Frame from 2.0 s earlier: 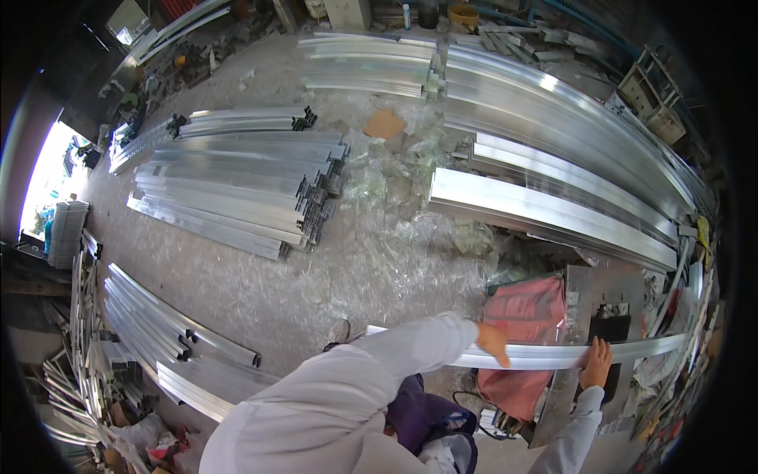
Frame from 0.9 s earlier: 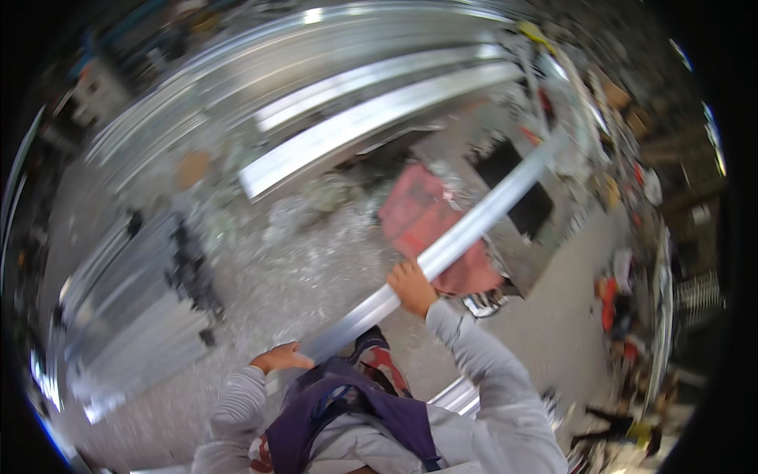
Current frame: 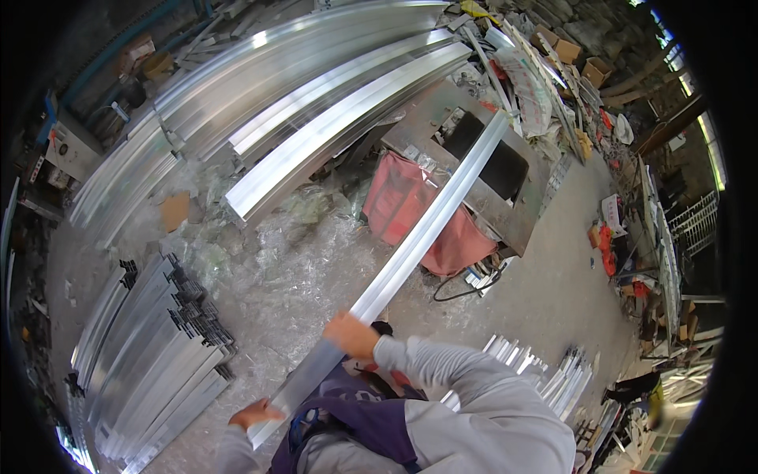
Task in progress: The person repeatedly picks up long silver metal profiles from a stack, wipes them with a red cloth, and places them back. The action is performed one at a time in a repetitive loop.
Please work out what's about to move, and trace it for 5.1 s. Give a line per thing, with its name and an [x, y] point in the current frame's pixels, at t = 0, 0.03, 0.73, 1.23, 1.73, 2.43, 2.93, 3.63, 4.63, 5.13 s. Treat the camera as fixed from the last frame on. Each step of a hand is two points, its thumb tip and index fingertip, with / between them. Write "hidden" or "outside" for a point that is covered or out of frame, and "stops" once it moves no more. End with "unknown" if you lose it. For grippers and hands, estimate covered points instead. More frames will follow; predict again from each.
pair of long silver metal profiles: [381, 290] [376, 296] [421, 230] [418, 230] [352, 302] [428, 210] [392, 261] [384, 270] [373, 291] [371, 299]
left hand: [285, 416]/[274, 403] [279, 425]/[267, 413] [362, 307]/[357, 313] [381, 291]/[371, 284] [260, 426]/[252, 421] [425, 231]/[400, 242] [324, 359]/[314, 353] [315, 371]/[294, 363] [264, 378]/[271, 388] [267, 388]/[274, 394]
right hand: [335, 341]/[332, 338] [327, 353]/[324, 349] [433, 222]/[426, 205] [427, 211]/[421, 206] [298, 380]/[292, 377] [452, 167]/[449, 164] [371, 291]/[364, 286] [353, 308]/[344, 299] [332, 334]/[324, 329] [323, 346]/[318, 342]

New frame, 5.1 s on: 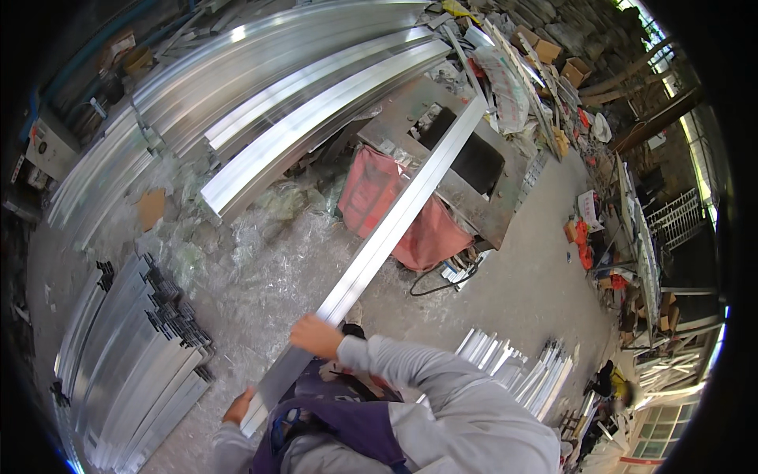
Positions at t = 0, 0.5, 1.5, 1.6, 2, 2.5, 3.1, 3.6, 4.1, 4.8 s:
pair of long silver metal profiles: [347, 293] [395, 218] [320, 304] [335, 283] [394, 210] [360, 235] [313, 296] [391, 207] [371, 233] [336, 298]
left hand: [247, 388]/[254, 395] [379, 250]/[361, 242] [228, 409]/[233, 417] [238, 388]/[244, 399] [368, 249]/[348, 254] [299, 337]/[284, 328] [246, 415]/[238, 406] [375, 239]/[351, 241] [308, 317]/[292, 310] [255, 366]/[261, 376]
right hand: [301, 342]/[295, 339] [428, 165]/[425, 161] [282, 372]/[275, 369] [304, 342]/[294, 339] [410, 190]/[405, 178] [348, 254]/[343, 251] [275, 355]/[272, 353] [416, 189]/[415, 169] [376, 199]/[406, 201] [326, 316]/[323, 305]

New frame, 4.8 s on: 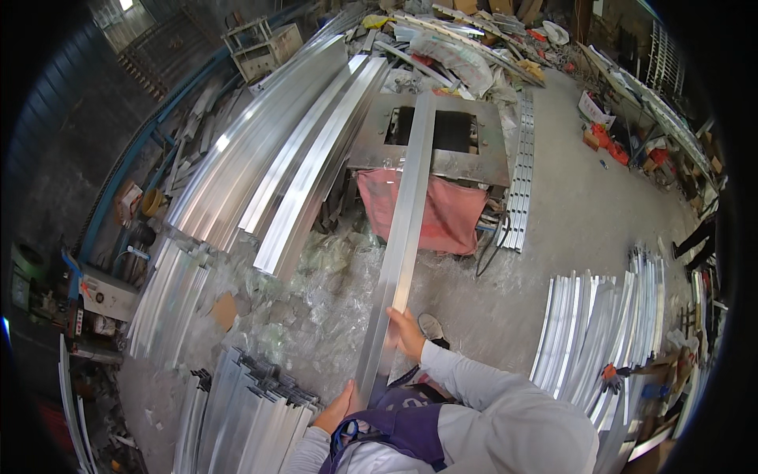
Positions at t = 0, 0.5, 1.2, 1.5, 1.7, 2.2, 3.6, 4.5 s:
pair of long silver metal profiles: [392, 296] [406, 235] [397, 269] [387, 322] [391, 318] [415, 201] [416, 242] [413, 245]
left hand: [347, 381]/[358, 393] [393, 319]/[386, 318] [377, 367]/[371, 358] [349, 443]/[342, 436] [355, 443]/[350, 439] [413, 234]/[403, 233] [401, 341]/[396, 335] [407, 297]/[393, 291]
right hand: [386, 311]/[383, 305] [408, 234]/[415, 236] [383, 255]/[378, 232] [360, 347]/[352, 325] [366, 348]/[357, 327] [404, 168]/[401, 153] [399, 249]/[389, 234] [402, 188]/[400, 175]

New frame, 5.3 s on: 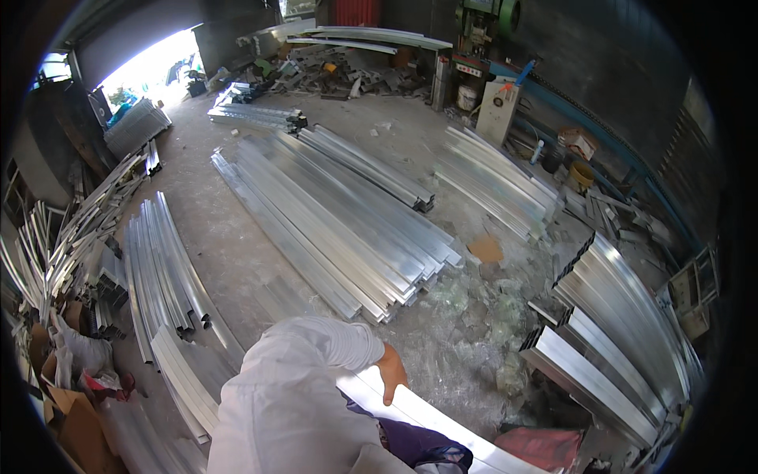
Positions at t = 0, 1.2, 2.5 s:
pair of long silver metal profiles: [436, 424] [497, 455] [428, 455]
left hand: [383, 404]/[399, 401] [402, 421]/[410, 406] [355, 388]/[369, 375]
right hand: outside/[487, 465] [543, 471]/[555, 460] outside/[444, 459]

